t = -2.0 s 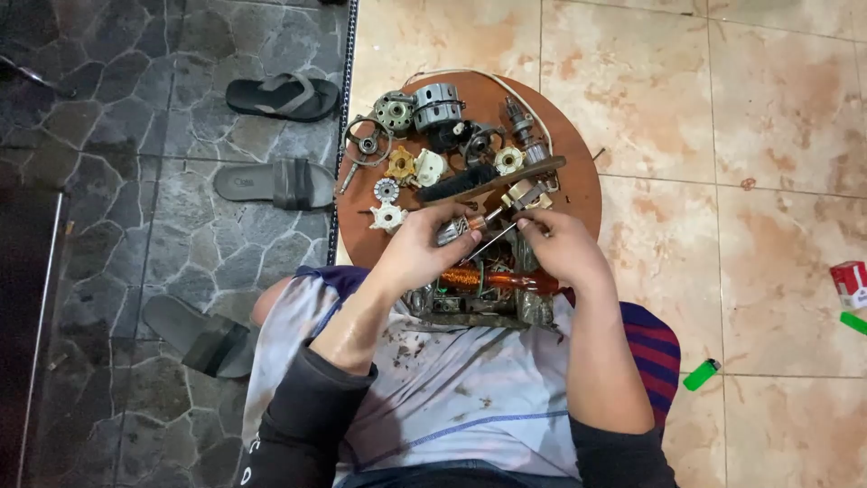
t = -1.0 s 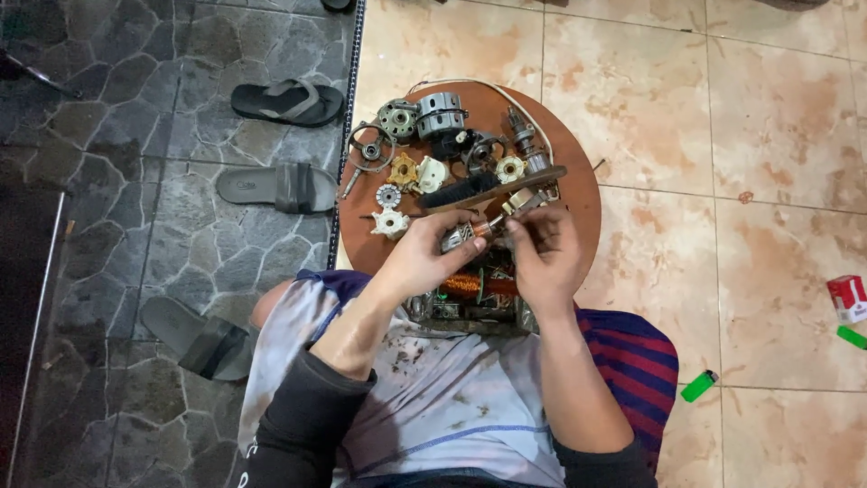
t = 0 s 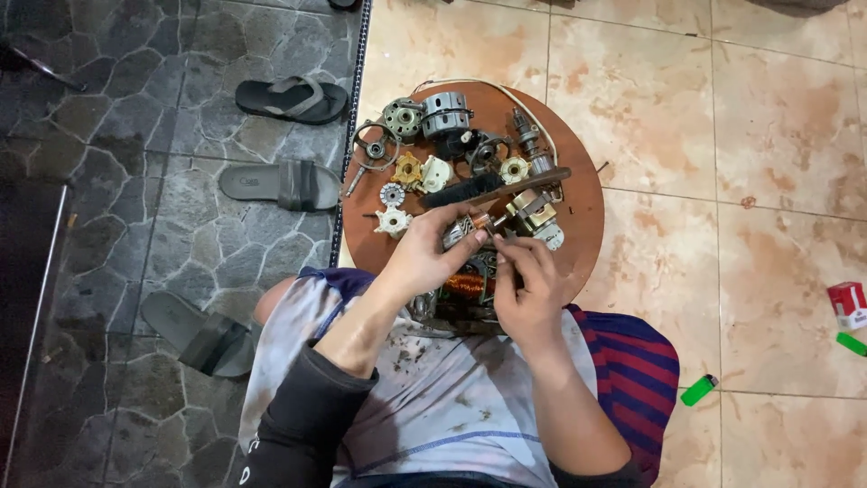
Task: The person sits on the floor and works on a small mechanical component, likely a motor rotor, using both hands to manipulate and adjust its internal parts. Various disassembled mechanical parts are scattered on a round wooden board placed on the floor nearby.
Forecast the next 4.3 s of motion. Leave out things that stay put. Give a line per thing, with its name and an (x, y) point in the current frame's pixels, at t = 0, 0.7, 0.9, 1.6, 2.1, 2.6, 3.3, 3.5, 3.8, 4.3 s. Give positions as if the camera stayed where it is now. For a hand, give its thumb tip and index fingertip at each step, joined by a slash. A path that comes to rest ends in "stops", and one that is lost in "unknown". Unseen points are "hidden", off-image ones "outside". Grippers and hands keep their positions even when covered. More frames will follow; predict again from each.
small motor rotor with copper commutator: (463, 230) (468, 236) (467, 235) (474, 242) (473, 240) (468, 246) (466, 243) (465, 245) (462, 243) (470, 248)
left hand: (482, 238)/(475, 215) (483, 246)/(479, 214) (480, 248)/(475, 216) (488, 255)/(484, 216) (488, 253)/(477, 221) (470, 218)/(481, 219) (473, 218)/(482, 223) (476, 219)/(483, 224) (462, 207)/(470, 225) (470, 221)/(483, 222)
right hand: (513, 252)/(493, 241) (506, 256)/(491, 254) (513, 257)/(496, 252) (504, 254)/(490, 252) (505, 252)/(489, 247) (512, 250)/(500, 237) (505, 252)/(492, 251) (497, 256)/(485, 257) (523, 257)/(514, 243) (499, 261)/(506, 252)

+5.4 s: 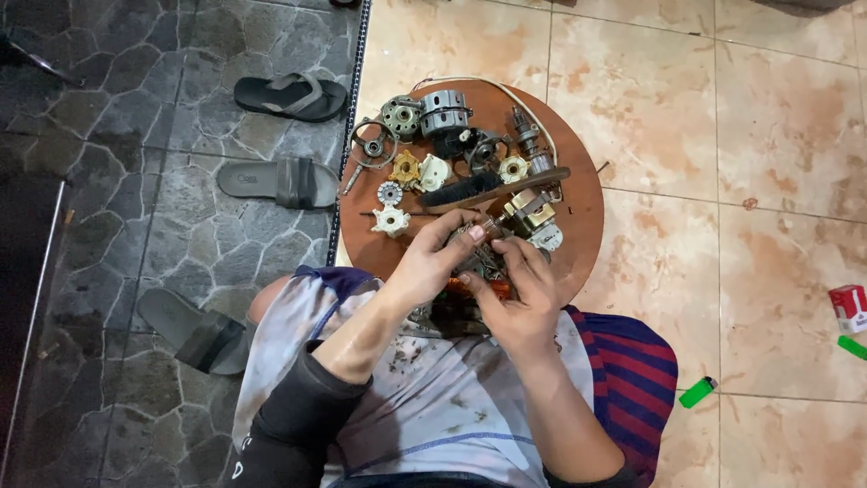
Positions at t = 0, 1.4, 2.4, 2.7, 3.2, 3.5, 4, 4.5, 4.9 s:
small motor rotor with copper commutator: (473, 245) (475, 240) (480, 244) (478, 243) (476, 244) (485, 252) (492, 283) (496, 288) (490, 279)
thin flat metal blade: (493, 237) hidden hidden hidden hidden (518, 255) (516, 253) (514, 251) hidden
left hand: (479, 232)/(487, 225) (486, 266)/(486, 219) (480, 266)/(483, 213) (477, 265)/(483, 209) (472, 264)/(479, 211) (480, 275)/(490, 226) (494, 305)/(507, 260) (496, 308)/(511, 265) (490, 301)/(507, 259)
right hand: (465, 269)/(495, 241) (475, 260)/(496, 233) (477, 272)/(502, 238) (482, 267)/(492, 233) (477, 263)/(488, 228) (522, 268)/(529, 237) (531, 277)/(508, 251) (524, 257)/(506, 259) (521, 258)/(509, 263)

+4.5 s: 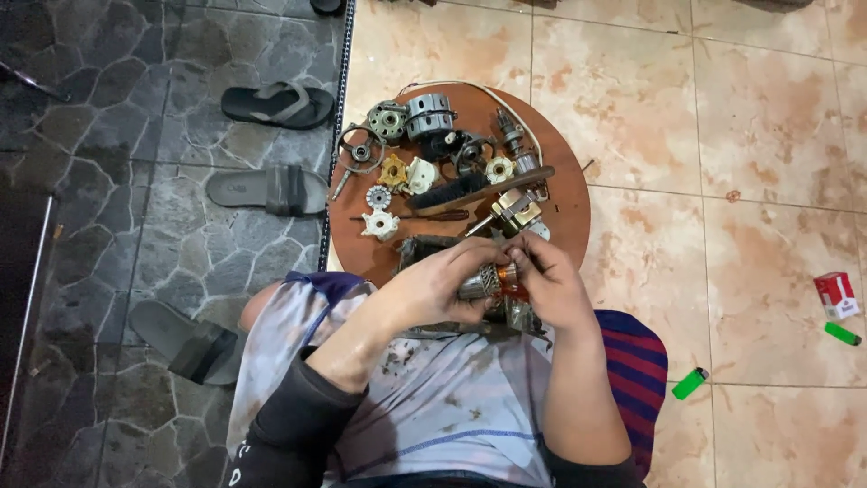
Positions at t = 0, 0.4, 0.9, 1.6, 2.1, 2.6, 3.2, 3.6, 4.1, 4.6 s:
small motor rotor with copper commutator: (488, 281) (482, 272) (481, 262) (480, 270) (480, 262) (481, 261) (470, 251) (458, 242) (475, 263) (469, 269)
thin flat metal blade: (505, 245) hidden hidden hidden hidden hidden hidden (552, 231) (524, 238) (493, 253)
left hand: (488, 301)/(501, 258) (482, 294)/(497, 252) (472, 283)/(490, 237) (479, 291)/(485, 243) (475, 281)/(488, 241) (478, 274)/(490, 239) (479, 265)/(479, 230) (478, 259)/(472, 220) (481, 275)/(487, 245) (478, 278)/(489, 250)
right hand: (515, 251)/(497, 253) (511, 252)/(500, 257) (499, 267)/(502, 243) (500, 270)/(497, 252) (496, 270)/(511, 237) (492, 270)/(513, 235) (582, 247)/(556, 237) (534, 233)/(530, 222) (521, 246)/(509, 222) (494, 268)/(491, 248)

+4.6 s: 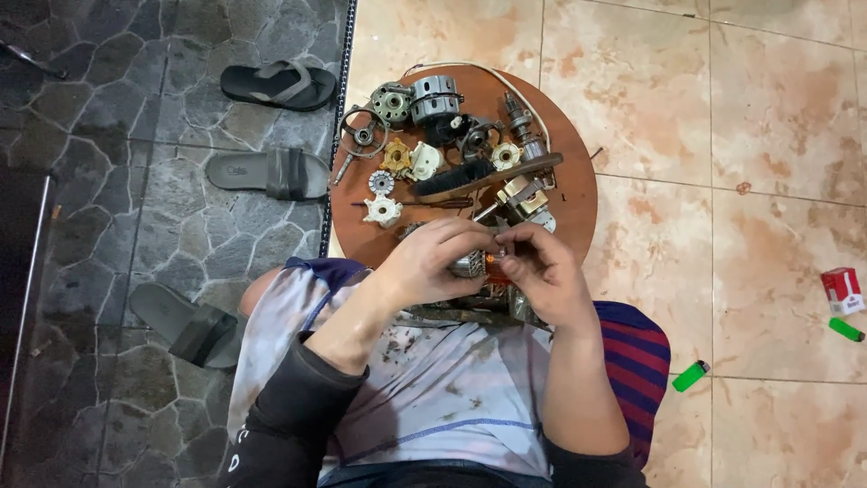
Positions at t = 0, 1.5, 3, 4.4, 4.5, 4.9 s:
left hand: (483, 272)/(496, 245) (492, 269)/(487, 229) (485, 265)/(482, 247) stops
right hand: (500, 263)/(497, 242) (498, 254)/(497, 231) (498, 262)/(497, 228) (510, 259)/(494, 257) (511, 253)/(495, 253) (505, 245)/(495, 254)

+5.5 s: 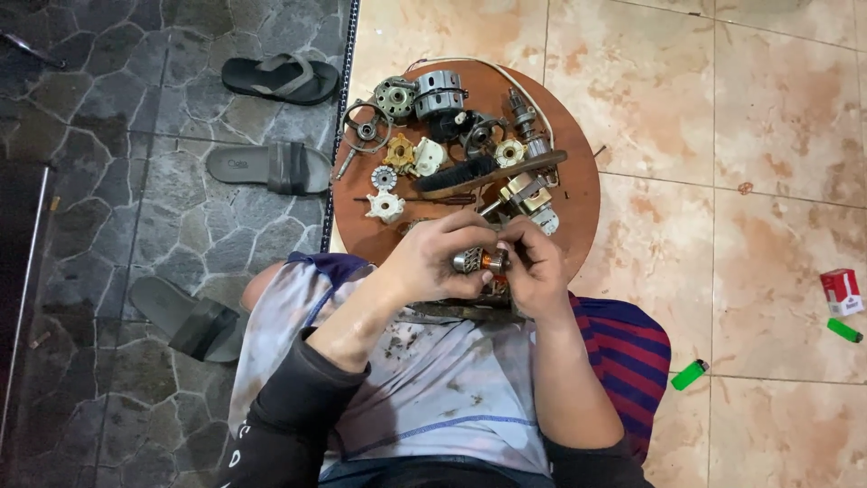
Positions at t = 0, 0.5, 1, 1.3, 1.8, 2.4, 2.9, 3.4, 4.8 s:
small motor rotor with copper commutator: (477, 260) (468, 238) (460, 224) (462, 233) (462, 242) (458, 234) (458, 240) (462, 245) (455, 223)
left hand: (491, 276)/(499, 249) (487, 248)/(484, 220) (476, 222)/(472, 212) (476, 238)/(472, 222) (475, 267)/(473, 232) (470, 261)/(468, 230) (471, 263)/(471, 233) (487, 268)/(480, 237) (468, 225)/(466, 215)
right hand: (501, 239)/(495, 245) (500, 239)/(493, 245) (497, 236)/(484, 237) (491, 241)/(486, 240) (492, 240)/(488, 241) (497, 241)/(491, 247) (492, 245)/(485, 250) (490, 240)/(481, 245) (487, 246)/(476, 236)

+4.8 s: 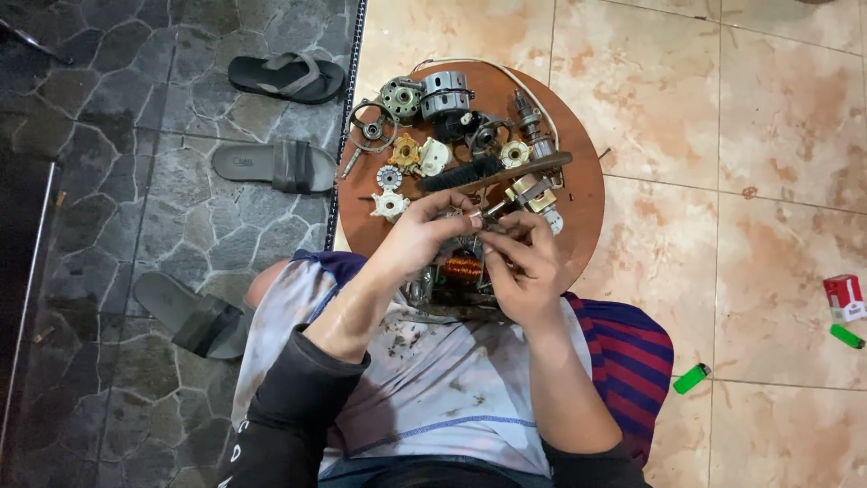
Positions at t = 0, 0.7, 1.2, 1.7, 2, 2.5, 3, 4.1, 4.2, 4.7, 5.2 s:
small motor rotor with copper commutator: (459, 222) (466, 246) (471, 260) (474, 259) (473, 259) (473, 252) (465, 226) (466, 233) (466, 236) (467, 250) (472, 262)
thin flat metal blade: (484, 228) (488, 245) (490, 248) (501, 240) (500, 240) (501, 245) (493, 231) (483, 264) (483, 265) (484, 262) hidden
left hand: (472, 224)/(470, 214) (484, 267)/(482, 238) (476, 282)/(476, 247) (488, 276)/(499, 256) (491, 276)/(495, 258) (489, 271)/(491, 249) (480, 231)/(484, 216) (481, 250)/(475, 219) (482, 255)/(475, 223) (480, 270)/(477, 238) (472, 280)/(476, 245)
right hand: (490, 245)/(480, 236) (501, 239)/(491, 231) (496, 245)/(496, 249) (507, 234)/(500, 244) (504, 238)/(500, 247) (504, 243)/(499, 246) (500, 238)/(496, 233) (492, 249)/(488, 248) (494, 250)/(490, 248) (494, 242)/(487, 243) (494, 247)/(493, 251)

